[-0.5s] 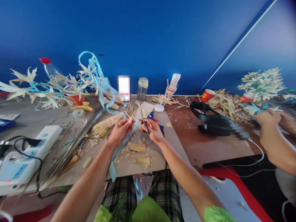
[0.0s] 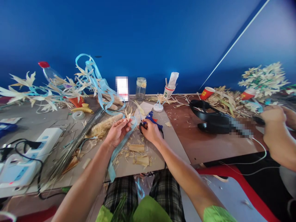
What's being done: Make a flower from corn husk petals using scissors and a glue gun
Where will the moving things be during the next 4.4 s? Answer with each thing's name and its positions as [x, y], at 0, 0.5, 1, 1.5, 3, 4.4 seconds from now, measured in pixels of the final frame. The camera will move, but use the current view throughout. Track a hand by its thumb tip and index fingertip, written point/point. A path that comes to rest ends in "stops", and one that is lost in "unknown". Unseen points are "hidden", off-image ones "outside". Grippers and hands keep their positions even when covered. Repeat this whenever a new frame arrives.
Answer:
black-handled scissors: [143, 123] [140, 126] [141, 125] [140, 126] [137, 128] [140, 129]
right hand: [139, 126]/[142, 122] [139, 130]/[141, 124] [140, 128]/[143, 121] [140, 129]/[142, 125] [139, 130]/[143, 129] [153, 107]/[150, 110]

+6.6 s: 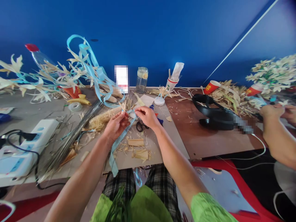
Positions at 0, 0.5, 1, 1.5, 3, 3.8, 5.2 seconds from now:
rectangular corn husk piece: [136, 142] [133, 139] [133, 116] stops
left hand: [125, 112]/[126, 115] [124, 112]/[124, 115] [131, 115]/[129, 115] [132, 117]/[129, 117] [129, 118]/[131, 115] [128, 119]/[130, 114] [130, 115]/[127, 116]
right hand: [136, 113]/[135, 113] [137, 135]/[136, 137] [130, 113]/[135, 115] [131, 113]/[135, 114] [129, 114]/[132, 113] [129, 113]/[131, 113] [132, 112]/[131, 112]

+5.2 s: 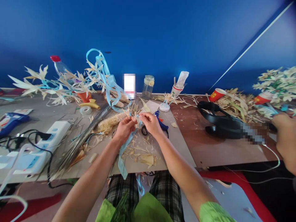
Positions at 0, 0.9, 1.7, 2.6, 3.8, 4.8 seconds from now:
right hand: [140, 117]/[139, 117] [144, 114]/[144, 118] [140, 123]/[139, 120] [135, 121]/[137, 120] [137, 119]/[139, 121] [136, 118]/[140, 120]

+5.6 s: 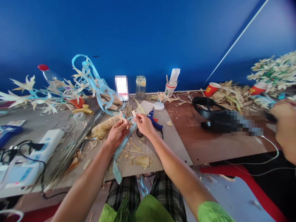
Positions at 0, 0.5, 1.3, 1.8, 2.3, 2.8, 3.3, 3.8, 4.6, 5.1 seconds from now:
rectangular corn husk piece: [135, 115] [133, 123] [139, 125] [139, 125] [136, 121] [141, 124] [141, 125] hidden hidden hidden
right hand: [134, 118]/[134, 118] [132, 120]/[134, 123] [138, 113]/[138, 116] [137, 115]/[138, 119] [139, 113]/[140, 118] [142, 110]/[141, 112] [139, 113]/[139, 113] [129, 121]/[128, 121] [141, 115]/[139, 116] [140, 127]/[140, 126]

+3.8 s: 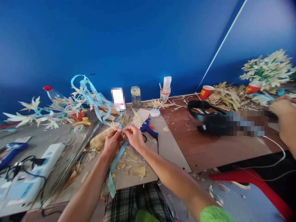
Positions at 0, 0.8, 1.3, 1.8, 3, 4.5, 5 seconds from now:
black-handled scissors: [143, 138] [143, 138] [143, 138] [134, 138] [128, 128] [119, 135] [118, 136]
left hand: [122, 130]/[121, 130] [120, 129]/[119, 133] [120, 129]/[119, 136] [120, 129]/[119, 135] [119, 129]/[119, 135] [116, 129]/[117, 135] [115, 129]/[115, 135]
right hand: [125, 130]/[124, 131] [136, 124]/[135, 125] [137, 135]/[137, 134] [135, 135]/[137, 134] [129, 128]/[130, 128] [121, 139]/[119, 133] [120, 140]/[118, 135]

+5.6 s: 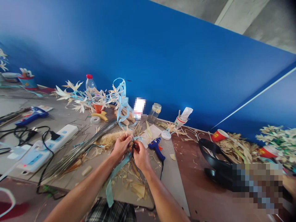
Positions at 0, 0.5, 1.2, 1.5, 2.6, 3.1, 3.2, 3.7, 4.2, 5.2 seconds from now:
black-handled scissors: [135, 144] [135, 145] [134, 145] [135, 145] [135, 145] [137, 146] [135, 146] [135, 145] [142, 144] [146, 141]
right hand: [132, 148]/[132, 142] [133, 147]/[133, 143] [132, 148]/[132, 143] [133, 147]/[133, 143] [132, 147]/[133, 144] [133, 146]/[134, 143] [132, 147]/[133, 143] [133, 147]/[132, 144] [139, 142]/[139, 140] [142, 141]/[145, 137]

